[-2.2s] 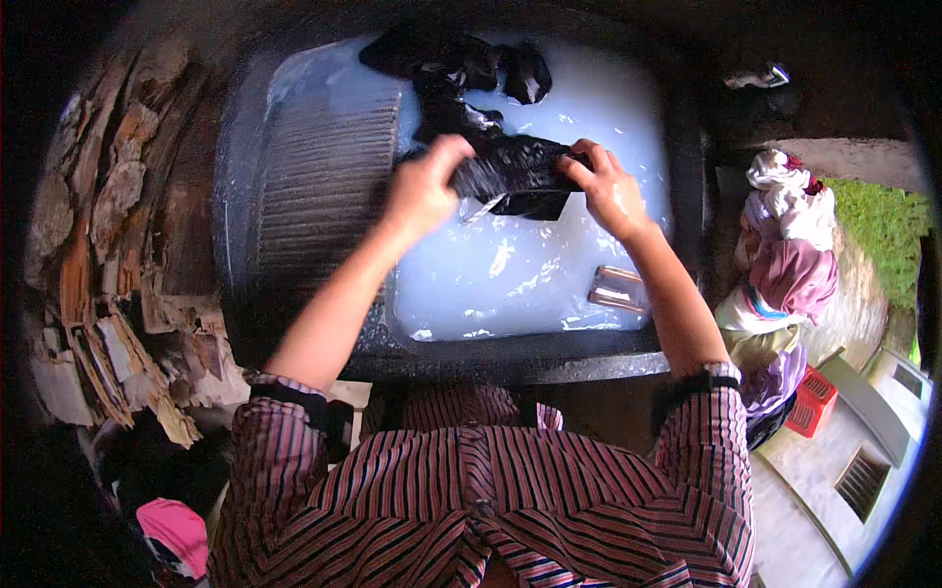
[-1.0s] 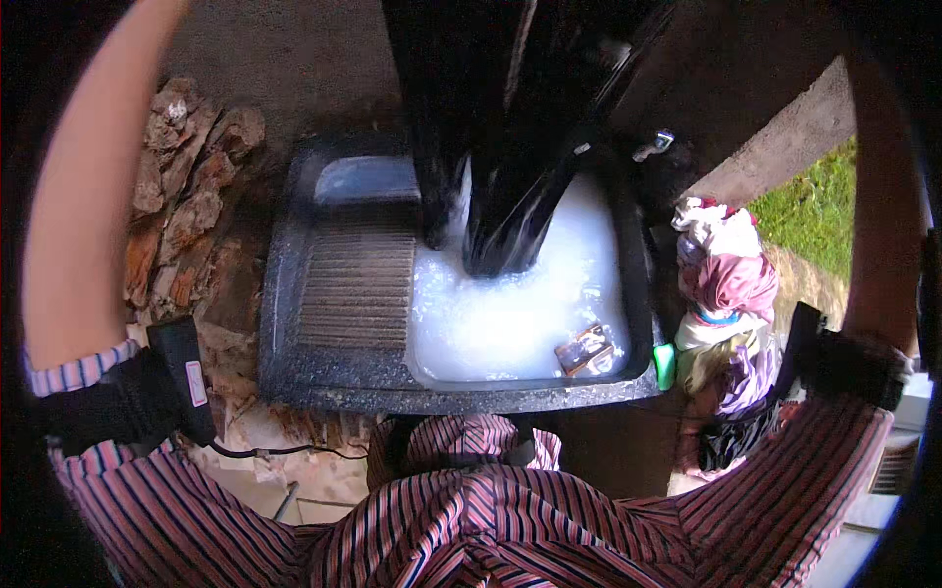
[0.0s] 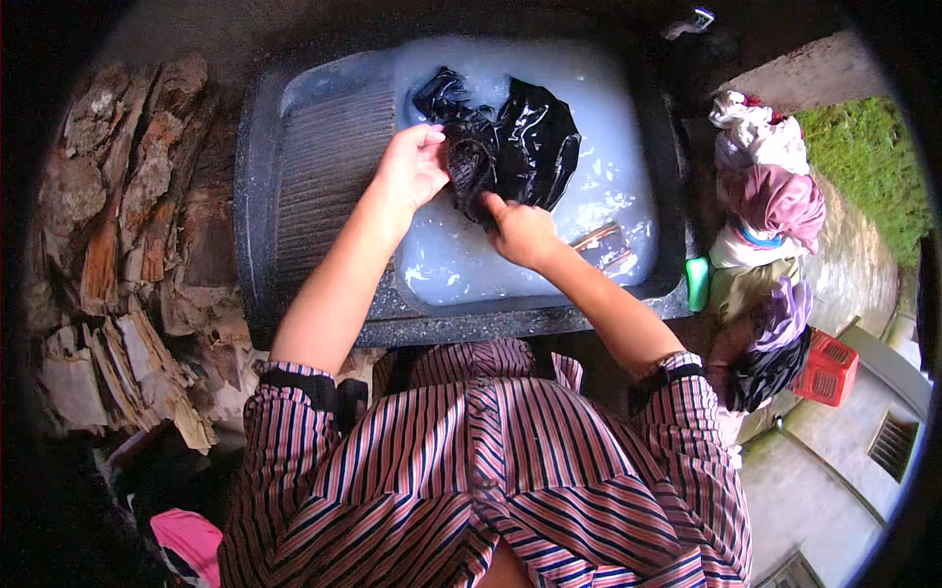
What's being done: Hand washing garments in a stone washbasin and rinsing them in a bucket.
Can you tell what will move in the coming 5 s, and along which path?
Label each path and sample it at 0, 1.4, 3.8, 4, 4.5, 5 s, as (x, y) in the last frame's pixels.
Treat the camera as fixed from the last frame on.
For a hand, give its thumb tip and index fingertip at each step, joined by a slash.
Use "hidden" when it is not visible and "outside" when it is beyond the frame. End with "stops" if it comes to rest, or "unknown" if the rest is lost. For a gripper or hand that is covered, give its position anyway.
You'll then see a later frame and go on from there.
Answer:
black drawstring pants: (503, 141) (465, 135) (436, 166) (386, 163) (354, 186) (353, 164)
left hand: (437, 127)/(452, 121) (401, 123)/(412, 98) (353, 79)/(383, 93) (334, 106)/(357, 105) (305, 191)/(315, 167) (319, 158)/(312, 147)
right hand: (489, 239)/(486, 197) (541, 194)/(526, 135) (549, 168)/(516, 170) (482, 173)/(455, 173) (374, 155)/(390, 123) (371, 136)/(362, 106)

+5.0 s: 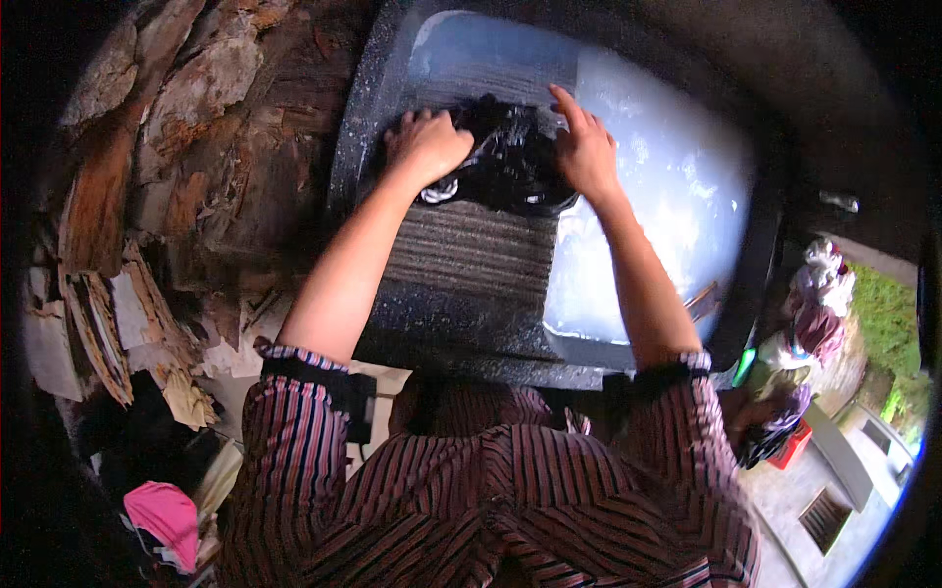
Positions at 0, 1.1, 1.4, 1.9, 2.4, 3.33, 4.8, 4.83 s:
black drawstring pants: (505, 154) (523, 137) (512, 183) (520, 156) (533, 135) (526, 133) (504, 156) (499, 158)
left hand: (460, 127)/(444, 105) (507, 95)/(489, 95) (508, 175)/(496, 168) (517, 148)/(498, 149) (511, 93)/(491, 94) (519, 123)/(510, 108) (491, 89)/(480, 97) (491, 89)/(480, 96)
right hand: (545, 136)/(546, 96) (528, 119)/(532, 105) (516, 184)/(522, 164) (518, 154)/(523, 143) (636, 126)/(618, 125) (533, 110)/(544, 102) (649, 119)/(628, 118) (655, 123)/(640, 122)

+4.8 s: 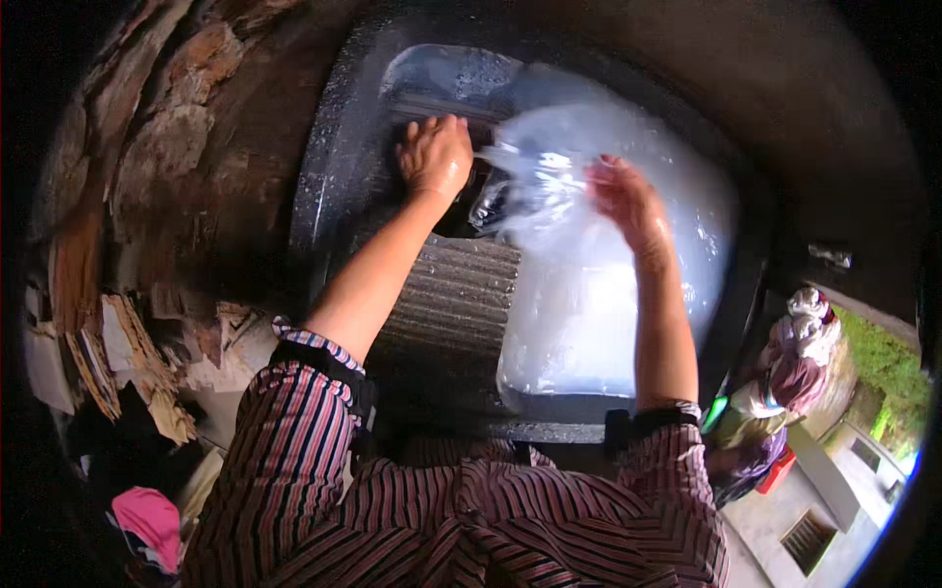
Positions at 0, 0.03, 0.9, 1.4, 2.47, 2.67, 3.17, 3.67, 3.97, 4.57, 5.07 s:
black drawstring pants: (474, 198) (468, 200) (473, 200) (463, 225) (494, 209) (481, 211) (493, 209) (463, 286) (468, 279) (460, 255) (538, 285)
left hand: (462, 127)/(452, 134) (462, 127)/(452, 134) (476, 142)/(464, 139) (450, 167)/(440, 162) (471, 153)/(463, 148) (466, 154)/(457, 146) (488, 150)/(471, 124) (478, 344)/(465, 319) (475, 330)/(463, 315) (478, 216)/(472, 216) (471, 235)/(484, 235)
right hand: (630, 162)/(609, 158) (636, 165)/(622, 161) (492, 153)/(504, 151) (474, 177)/(483, 175) (618, 139)/(619, 134) (600, 155)/(581, 157) (526, 110)/(523, 102) (465, 350)/(465, 296) (476, 345)/(475, 303) (450, 267)/(481, 212) (628, 321)/(642, 301)

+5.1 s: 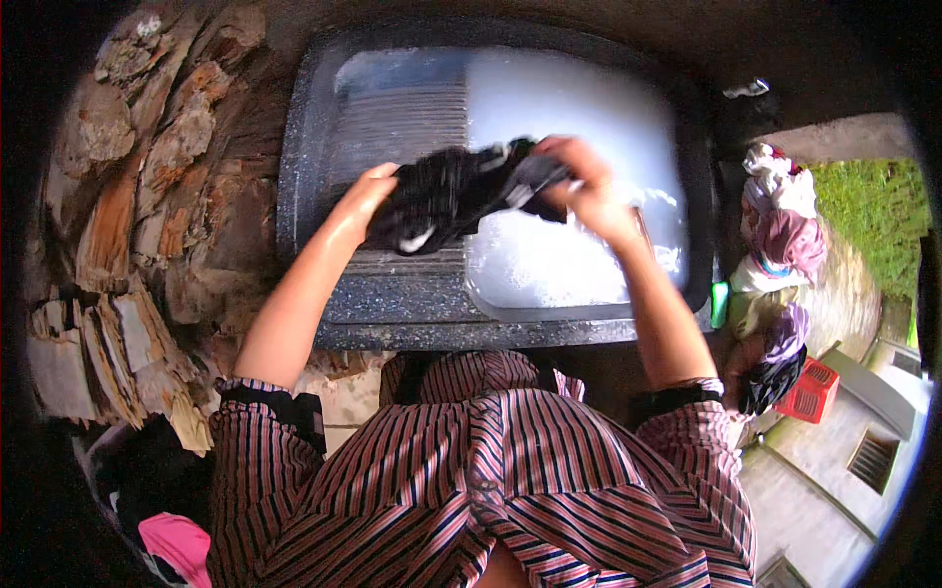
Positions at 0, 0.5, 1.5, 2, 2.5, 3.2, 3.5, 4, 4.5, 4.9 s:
black drawstring pants: (464, 191) (564, 172) (611, 164) (589, 85) (538, 118) (618, 144) (581, 207) (453, 162) (382, 172) (400, 196)
left hand: (406, 177)/(419, 177) (475, 211)/(467, 188) (518, 181)/(508, 140) (467, 82)/(459, 76) (512, 197)/(511, 195) (548, 177)/(574, 203) (528, 152)/(551, 156) (415, 140)/(412, 145) (356, 130)/(356, 130) (398, 203)/(385, 185)
right hand: (543, 186)/(546, 164) (622, 152)/(642, 144) (655, 156)/(636, 122) (672, 91)/(671, 38) (555, 154)/(570, 148) (633, 147)/(637, 96) (632, 288)/(626, 220) (508, 229)/(506, 178) (372, 117)/(378, 107) (405, 200)/(404, 175)

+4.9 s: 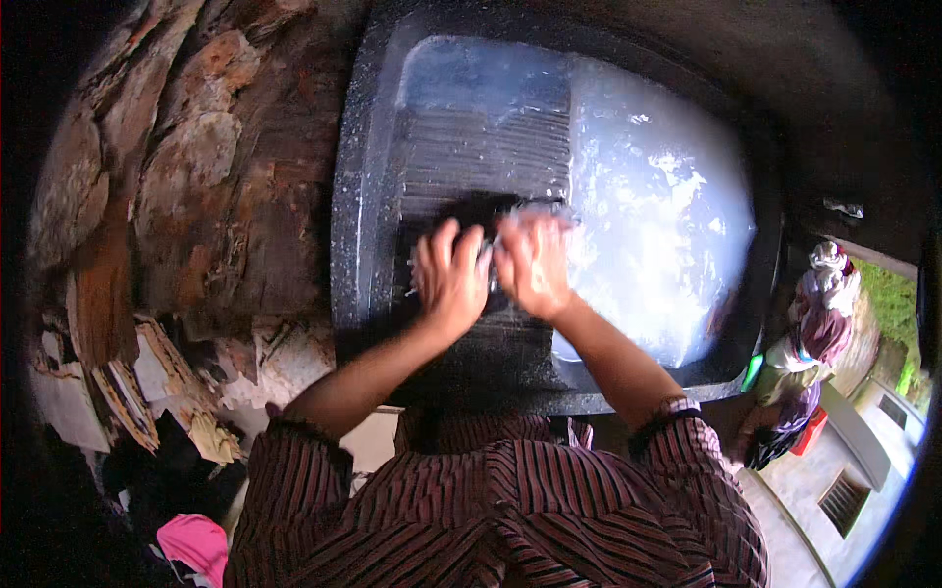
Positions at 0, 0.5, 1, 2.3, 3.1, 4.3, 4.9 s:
black drawstring pants: (490, 238) (502, 218) (508, 211) (500, 182) (486, 205) (512, 178) (486, 181)
left hand: (485, 245)/(472, 221) (500, 211)/(486, 211) (510, 188)/(495, 185) (480, 114)/(463, 122) (488, 199)/(472, 187) (484, 129)/(469, 134) (488, 145)/(472, 139)
right hand: (496, 245)/(499, 216) (506, 203)/(512, 188) (510, 189)/(513, 175) (634, 160)/(631, 156) (499, 185)/(502, 163) (624, 153)/(603, 152) (484, 204)/(508, 129)

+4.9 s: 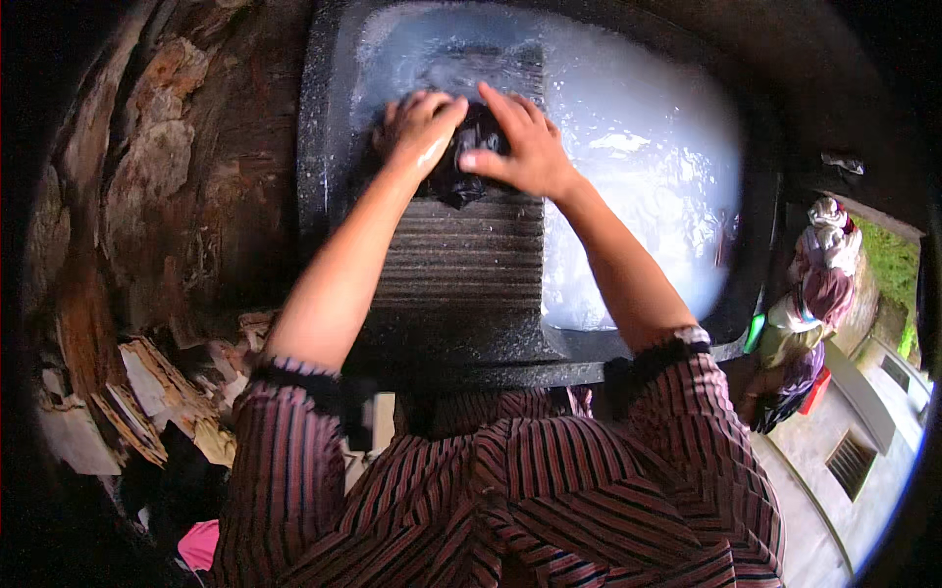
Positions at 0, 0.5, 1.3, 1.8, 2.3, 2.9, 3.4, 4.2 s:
black drawstring pants: (468, 150) (468, 218) (459, 204) (615, 162) (669, 165) (663, 164) (678, 176) (674, 147)
left hand: (468, 112)/(450, 108) (490, 252)/(471, 246) (465, 212)/(433, 183) (670, 130)/(627, 76) (632, 254)/(651, 221) (596, 182)/(591, 178) (607, 222)/(629, 201) (601, 186)/(606, 167)
right hand: (466, 174)/(488, 94) (479, 261)/(477, 233) (476, 237)/(485, 173) (638, 249)/(645, 238) (675, 243)/(685, 227) (694, 207)/(681, 192) (673, 234)/(703, 196) (678, 198)/(681, 176)

